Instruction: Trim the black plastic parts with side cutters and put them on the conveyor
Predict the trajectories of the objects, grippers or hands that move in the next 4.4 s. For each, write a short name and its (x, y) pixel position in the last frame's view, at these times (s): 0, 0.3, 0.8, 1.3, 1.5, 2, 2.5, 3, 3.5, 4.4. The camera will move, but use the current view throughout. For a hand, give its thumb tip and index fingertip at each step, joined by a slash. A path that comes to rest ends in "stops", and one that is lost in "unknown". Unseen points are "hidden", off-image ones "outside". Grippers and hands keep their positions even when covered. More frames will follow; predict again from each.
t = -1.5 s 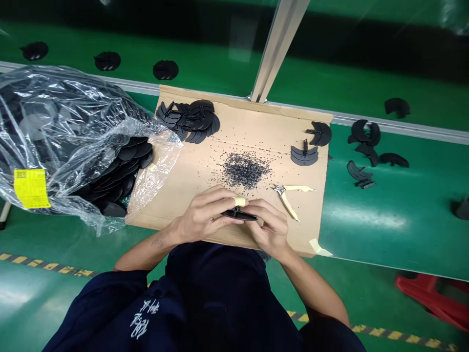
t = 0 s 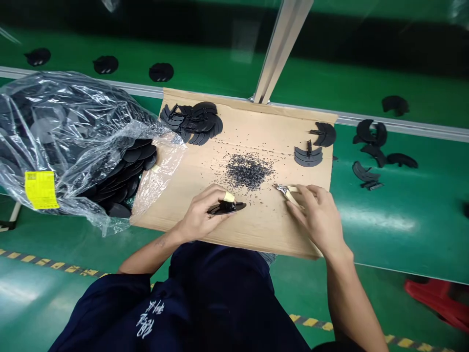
side cutters with pale yellow handles: (289, 194) (279, 210) (263, 206) (265, 196) (267, 188) (283, 197) (270, 223) (277, 234) (278, 215) (267, 199)
round black plastic assembly: (228, 207) (230, 207) (244, 196) (246, 190) (247, 185) (254, 188) (243, 229) (259, 221) (251, 206) (253, 192)
left hand: (237, 210)/(234, 205) (239, 212)/(237, 200) (242, 210)/(242, 199) (243, 206)/(243, 196) (246, 200)/(249, 187) (252, 196)/(253, 185) (248, 221)/(245, 218) (246, 230)/(254, 214) (244, 208)/(242, 196) (242, 203)/(248, 194)
right hand: (288, 202)/(293, 183) (273, 214)/(265, 193) (258, 214)/(255, 194) (261, 204)/(256, 191) (259, 194)/(260, 178) (260, 199)/(268, 186) (250, 219)/(253, 215) (255, 217)/(258, 214) (255, 208)/(257, 202) (261, 198)/(257, 191)

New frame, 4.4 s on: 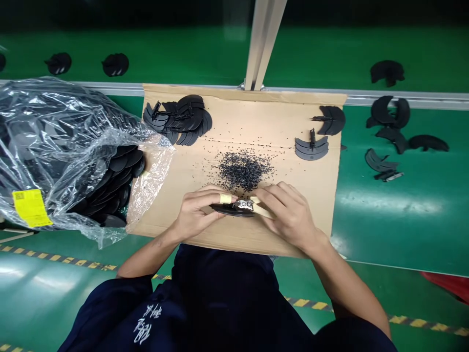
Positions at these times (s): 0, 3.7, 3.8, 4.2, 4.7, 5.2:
side cutters with pale yellow handles: (256, 207) (308, 194) stops
round black plastic assembly: (232, 209) (125, 50) stops
black crescent part with stem: hidden (156, 131) (186, 215) (221, 229) (210, 221) (215, 226)
flat black plastic disc: hidden hidden hidden hidden (150, 205) (211, 214)
left hand: (233, 210)/(238, 200) (142, 130)/(152, 128) (168, 204)/(181, 203) (128, 210)/(139, 207) (143, 205)/(146, 200) (202, 209)/(210, 198)

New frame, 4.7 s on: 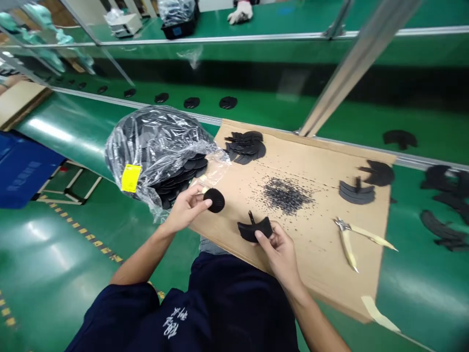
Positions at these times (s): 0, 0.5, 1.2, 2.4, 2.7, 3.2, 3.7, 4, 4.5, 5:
side cutters with pale yellow handles: (351, 236) (351, 236) (351, 236) (351, 236) (346, 235) (311, 225) (305, 226) (311, 218) (324, 221) (326, 231)
black crescent part with stem: (255, 230) (261, 235) (265, 233) (279, 229) (268, 215) (275, 219) (275, 221) (271, 216) (280, 209) (279, 224)
flat black plastic disc: (214, 200) (260, 223) (260, 230) hidden hidden hidden hidden hidden hidden hidden
left hand: (212, 198)/(209, 196) (253, 217)/(263, 209) (265, 235)/(270, 223) (282, 231)/(291, 218) (269, 218)/(277, 209) (279, 222)/(289, 212) (281, 226)/(287, 216) (280, 220)/(287, 211) (285, 209)/(285, 202) (273, 220)/(287, 216)
right hand: (255, 228)/(256, 227) (262, 229)/(262, 232) (265, 234)/(262, 232) (293, 238)/(294, 221) (338, 243)/(351, 223) (301, 238)/(300, 215) (297, 233)/(296, 217) (301, 224)/(303, 212) (302, 221)/(308, 210) (310, 234)/(307, 219)

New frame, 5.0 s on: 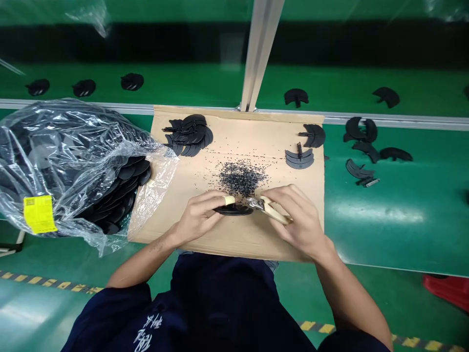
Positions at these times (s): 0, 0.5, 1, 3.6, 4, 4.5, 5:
side cutters with pale yellow handles: (268, 208) (257, 207) (252, 207) (293, 198) stops
black crescent part with stem: (234, 209) (234, 210) (234, 211) (155, 87) stops
flat black plastic disc: hidden hidden hidden (169, 184) (180, 196) (165, 196) (205, 200)
black crescent part with stem: hidden hidden hidden hidden (194, 123) (203, 117) (241, 211)
left hand: (227, 208)/(238, 200) (229, 207)/(240, 197) (230, 209)/(239, 199) (167, 189)/(165, 185) (183, 199)/(174, 177) (168, 195)/(160, 180) (210, 198)/(204, 190)
right hand: (261, 211)/(254, 199) (257, 205)/(250, 194) (260, 197)/(249, 197) (254, 279)/(237, 270) (203, 121)/(191, 124) (202, 112)/(202, 116) (258, 191)/(236, 196)

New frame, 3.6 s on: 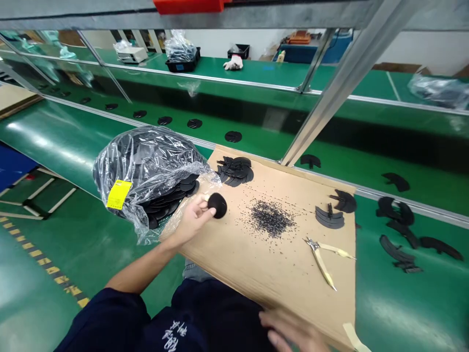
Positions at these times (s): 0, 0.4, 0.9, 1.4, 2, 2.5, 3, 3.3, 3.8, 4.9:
flat black plastic disc: (217, 205) (220, 218) (209, 213) (244, 228) (260, 243) (263, 248) (263, 254) (263, 260) (261, 260) (254, 270)
black crescent part with stem: hidden (241, 166) (256, 166) (273, 248) (267, 254) (264, 257) (266, 255) (264, 261) (263, 260) (255, 271)
left hand: (217, 208)/(212, 205) (224, 221)/(217, 201) (213, 214)/(207, 200) (250, 227)/(244, 219) (261, 239)/(260, 229) (264, 241)/(268, 231) (265, 259)/(273, 246) (266, 269)/(277, 248) (261, 262)/(275, 248) (262, 262)/(263, 265)
right hand: (268, 333)/(252, 315) (249, 167)/(238, 166) (256, 163)/(255, 165) (293, 235)/(269, 234) (259, 249)/(257, 241) (261, 248)/(253, 236) (264, 255)/(260, 242) (265, 260)/(261, 248) (261, 263)/(258, 251) (268, 270)/(263, 267)

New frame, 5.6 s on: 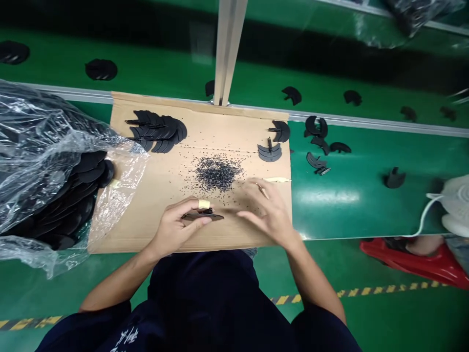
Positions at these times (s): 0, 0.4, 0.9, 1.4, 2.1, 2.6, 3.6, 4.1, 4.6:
side cutters with pale yellow handles: (273, 182) (261, 187) (232, 195) (231, 186) (244, 192) (235, 199) (233, 199) (261, 181) (269, 192)
flat black plastic disc: (203, 215) (196, 200) (204, 192) (197, 190) (215, 188) (207, 200) (207, 209) (197, 166) hidden
black crescent part with stem: (204, 214) (197, 199) (206, 191) (199, 189) (216, 188) (208, 200) (209, 208) (197, 166) hidden
left hand: (212, 217)/(211, 207) (208, 203)/(206, 194) (213, 198)/(211, 189) (210, 194)/(210, 181) (216, 191)/(211, 182) (210, 203)/(212, 192) (206, 209)/(213, 198) (194, 162)/(200, 164) unknown
right hand: (236, 212)/(238, 188) (258, 192)/(252, 176) (228, 202)/(222, 184) (228, 191)/(225, 179) (229, 192)/(228, 184) (234, 199)/(227, 189) (240, 190)/(229, 190) (256, 184)/(258, 171) (264, 195)/(269, 173)

